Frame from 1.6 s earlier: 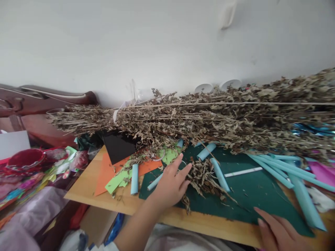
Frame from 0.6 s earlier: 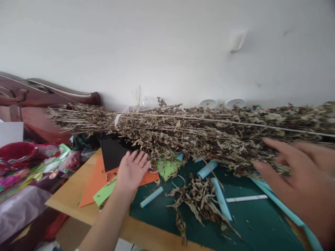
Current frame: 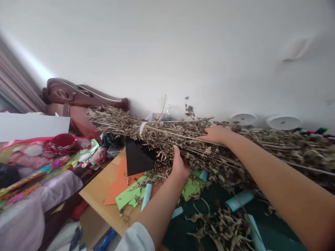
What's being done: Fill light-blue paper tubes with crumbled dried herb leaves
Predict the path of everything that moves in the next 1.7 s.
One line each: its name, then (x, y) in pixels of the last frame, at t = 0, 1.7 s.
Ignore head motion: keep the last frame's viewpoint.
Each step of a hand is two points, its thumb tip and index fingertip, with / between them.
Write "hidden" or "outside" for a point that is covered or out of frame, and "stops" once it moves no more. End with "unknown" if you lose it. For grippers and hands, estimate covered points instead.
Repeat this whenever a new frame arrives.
bundle of dried herb stalks: (204, 143) (249, 111)
white tie strip: (142, 128) (154, 117)
left hand: (176, 147)/(187, 145) (194, 125)/(202, 121)
right hand: (195, 138)/(204, 134) (218, 126)/(224, 118)

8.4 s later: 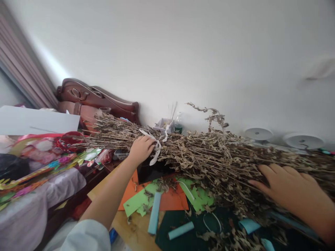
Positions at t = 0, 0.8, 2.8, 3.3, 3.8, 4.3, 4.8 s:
bundle of dried herb stalks: (209, 157) (211, 164) (193, 185) (175, 178) (176, 175) (181, 177) (189, 178)
white tie strip: (158, 144) (161, 146) (146, 172) (144, 176) (143, 172) (141, 174) (144, 180)
left hand: (155, 146)/(156, 143) (160, 152)/(159, 148) (141, 177)/(143, 174) (136, 184)/(139, 184) stops
right hand: (254, 179)/(263, 174) (257, 189)/(263, 187) unknown

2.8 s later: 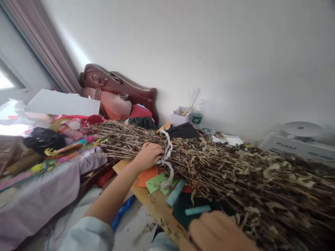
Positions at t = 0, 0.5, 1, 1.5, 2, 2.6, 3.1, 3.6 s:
bundle of dried herb stalks: (220, 171) (201, 162) (201, 160) (207, 162) (216, 164) (213, 164) (205, 163) (201, 169)
white tie strip: (167, 153) (166, 157) (165, 153) (163, 155) (165, 161) stops
left hand: (163, 157)/(164, 156) (158, 163)/(160, 163) (161, 164)/(161, 164) (159, 165)/(160, 165) (159, 165)/(159, 164) (160, 165)/(162, 166) (161, 168)/(161, 166) (156, 166)/(154, 169)

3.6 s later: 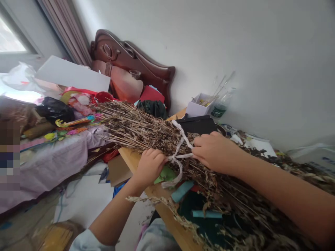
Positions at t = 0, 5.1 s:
white tie strip: (177, 157) (168, 164)
left hand: (166, 160)/(164, 162) (168, 173)/(165, 176)
right hand: (194, 154)/(199, 157) (193, 147)/(190, 144)

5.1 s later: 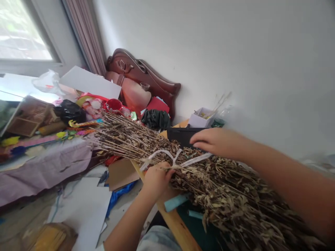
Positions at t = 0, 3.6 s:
bundle of dried herb stalks: (220, 185) (308, 234)
left hand: (172, 170)/(170, 173) (183, 163)/(178, 156)

